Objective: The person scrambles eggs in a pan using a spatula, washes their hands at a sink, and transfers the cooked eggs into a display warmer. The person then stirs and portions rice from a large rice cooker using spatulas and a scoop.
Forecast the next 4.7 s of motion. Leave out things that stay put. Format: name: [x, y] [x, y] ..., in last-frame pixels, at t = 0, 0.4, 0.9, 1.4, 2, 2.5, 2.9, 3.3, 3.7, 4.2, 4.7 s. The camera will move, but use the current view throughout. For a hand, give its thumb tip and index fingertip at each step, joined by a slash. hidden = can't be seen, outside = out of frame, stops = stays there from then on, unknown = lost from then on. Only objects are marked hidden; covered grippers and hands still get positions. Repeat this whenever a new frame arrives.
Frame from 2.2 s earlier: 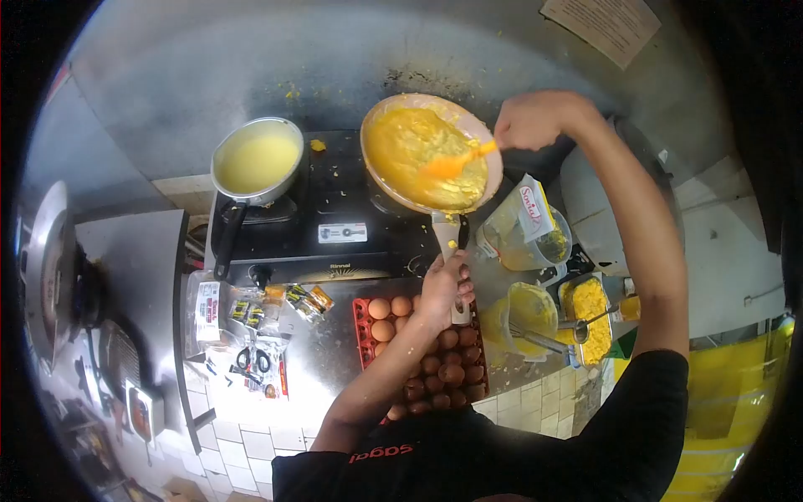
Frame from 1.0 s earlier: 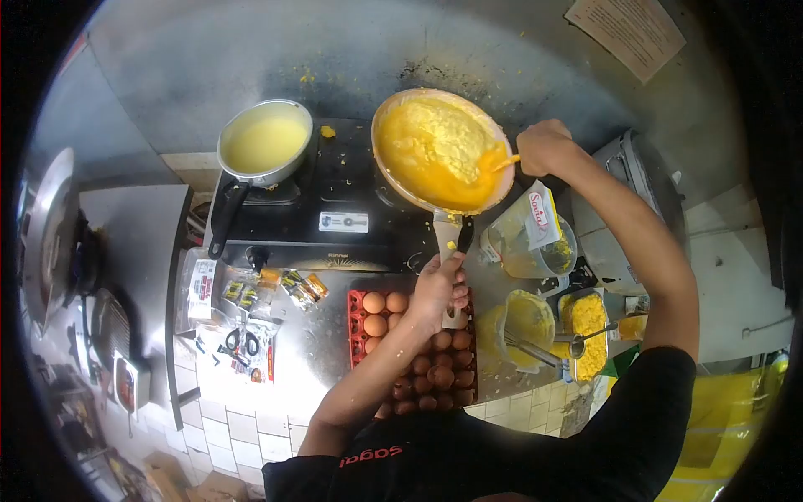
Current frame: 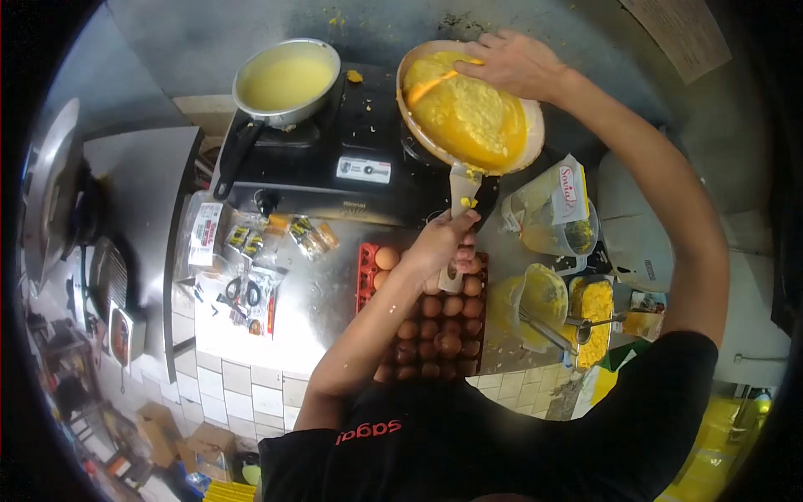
orange spatula: [442, 78] [509, 61] [518, 72] [525, 71] [549, 104] [490, 152] [443, 77] [535, 83] [468, 78] [497, 74] [467, 98]
left hand: [477, 217]/[473, 220] [464, 260]/[456, 235] [452, 248]/[437, 230] [444, 237]/[441, 231] [439, 233]/[433, 231] [477, 221]/[465, 226] [475, 221]/[475, 226] stops
right hand: [487, 74]/[462, 65] [567, 69]/[557, 55] [565, 80]/[558, 70] [572, 83]/[558, 71] [587, 114]/[578, 106] [511, 152]/[518, 156] [471, 81]/[474, 93] [565, 106]/[562, 103] [498, 94]/[488, 80] [541, 76]/[526, 66] [501, 87]/[482, 78]

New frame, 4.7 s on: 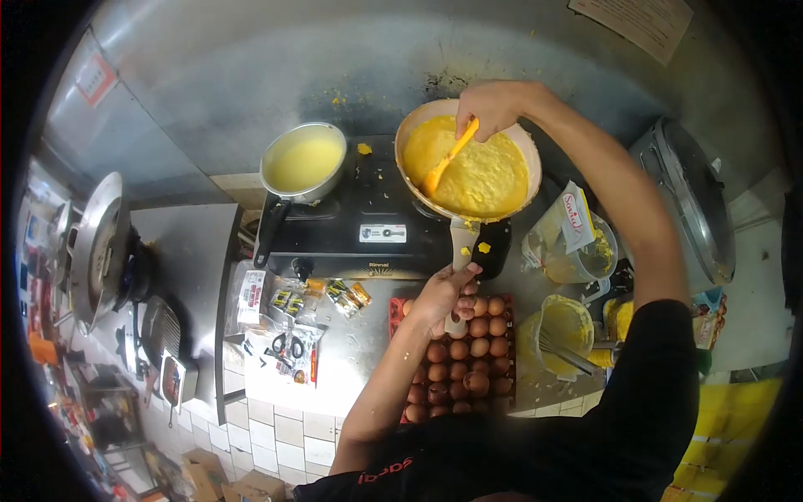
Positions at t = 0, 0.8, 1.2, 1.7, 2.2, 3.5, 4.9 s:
orange spatula: [450, 157] [453, 148] [509, 125] [483, 188] [504, 158] [502, 166] [474, 160]
right hand: [477, 139]/[461, 134] [471, 153]/[478, 157] [540, 134]/[543, 137] [504, 199]/[511, 199] [538, 167]/[550, 163] [538, 187]/[539, 188] [488, 170]/[495, 171]

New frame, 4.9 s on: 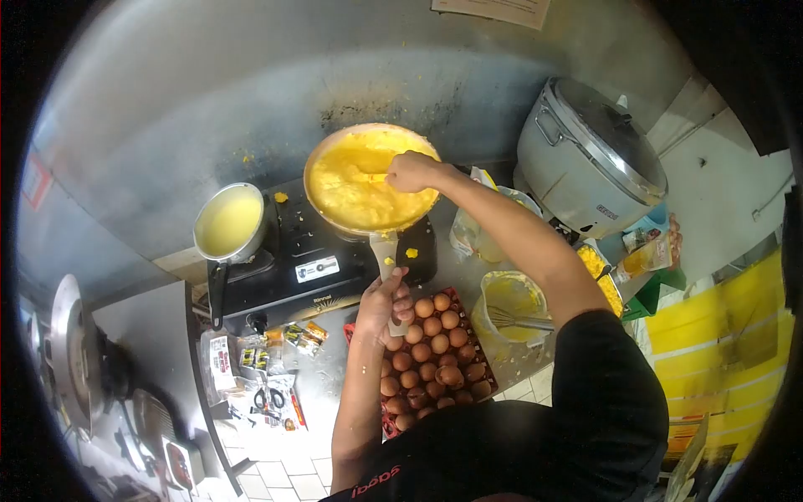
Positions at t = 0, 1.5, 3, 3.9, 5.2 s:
orange spatula: [376, 177] [359, 140] [328, 178] [356, 150] [440, 193]
right hand: [391, 182]/[399, 181] [391, 125]/[376, 122] [328, 175]/[342, 177] [384, 149]/[375, 143] [478, 206]/[479, 218]

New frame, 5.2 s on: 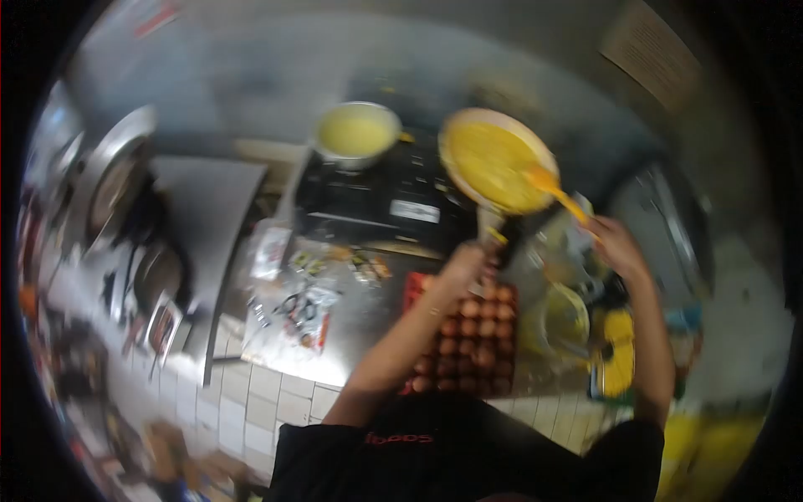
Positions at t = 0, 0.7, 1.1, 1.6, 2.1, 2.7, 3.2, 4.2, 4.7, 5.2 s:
orange spatula: [561, 197] [477, 328] [476, 334] [476, 334] [476, 334] hidden hidden hidden hidden hidden
yellow plastic strip curtain: [703, 446] [703, 446] [703, 446] [703, 446] [703, 446] [703, 446] [683, 436] hidden hidden hidden
left hand: [497, 243]/[501, 248] [487, 244]/[490, 246] [485, 295]/[461, 274] [627, 410]/[629, 405] [656, 424]/[655, 422] [685, 444]/[682, 444] [713, 411]/[713, 407] [697, 394]/[694, 392] [719, 363]/[717, 363] [727, 351]/[725, 352]
right hand: [589, 221]/[584, 232] [491, 371]/[492, 360] [529, 400]/[524, 383] [622, 415]/[617, 419] [630, 449]/[625, 450] [670, 460]/[667, 462] [695, 450]/[693, 455] [697, 431]/[695, 433] [701, 419]/[700, 420] [714, 385]/[712, 388]

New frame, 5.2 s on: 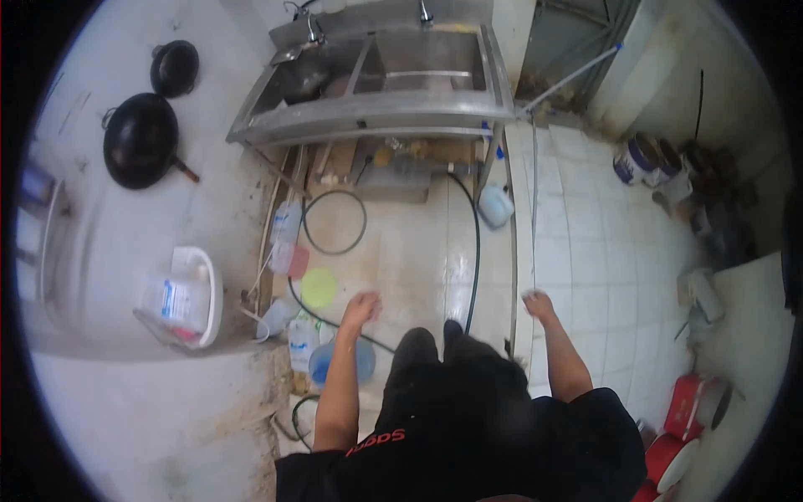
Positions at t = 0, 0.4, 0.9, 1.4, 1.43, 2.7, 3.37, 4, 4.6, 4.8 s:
left hand: [374, 293]/[377, 297] [352, 182]/[359, 187] [406, 42]/[416, 49] [424, 33]/[430, 38] [427, 33]/[432, 39] [431, 45]/[438, 47] [428, 43]/[431, 44] [428, 50]/[430, 51] [434, 52]/[438, 52] [427, 43]/[435, 46]
right hand: [524, 300]/[528, 301] [473, 77]/[477, 74] [433, 20]/[433, 12] [433, 32]/[434, 36] [431, 32]/[431, 37] [435, 43]/[432, 52] [431, 46]/[429, 53] [423, 40]/[428, 43] [422, 53]/[427, 54] [427, 44]/[431, 44]

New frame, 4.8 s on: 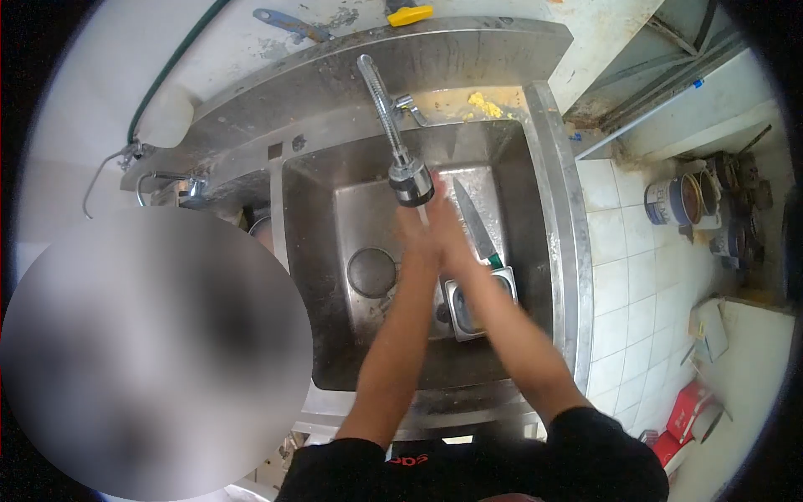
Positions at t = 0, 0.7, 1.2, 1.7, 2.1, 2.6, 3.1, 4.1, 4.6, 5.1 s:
left hand: [412, 189]/[427, 177] [421, 218]/[446, 212] [429, 166]/[431, 172] [469, 165]/[461, 155] [433, 165]/[439, 161] [422, 219]/[432, 214] [421, 207]/[443, 209] [321, 288]/[329, 284] [372, 346]/[357, 288] [531, 465]/[531, 456]
right hand: [415, 211]/[422, 189] [395, 204]/[402, 187] [404, 220]/[429, 196] [424, 208]/[421, 208] [425, 201]/[428, 197] [401, 207]/[406, 201] [406, 208]/[404, 216] [481, 122]/[467, 127] [579, 448]/[588, 438] outside

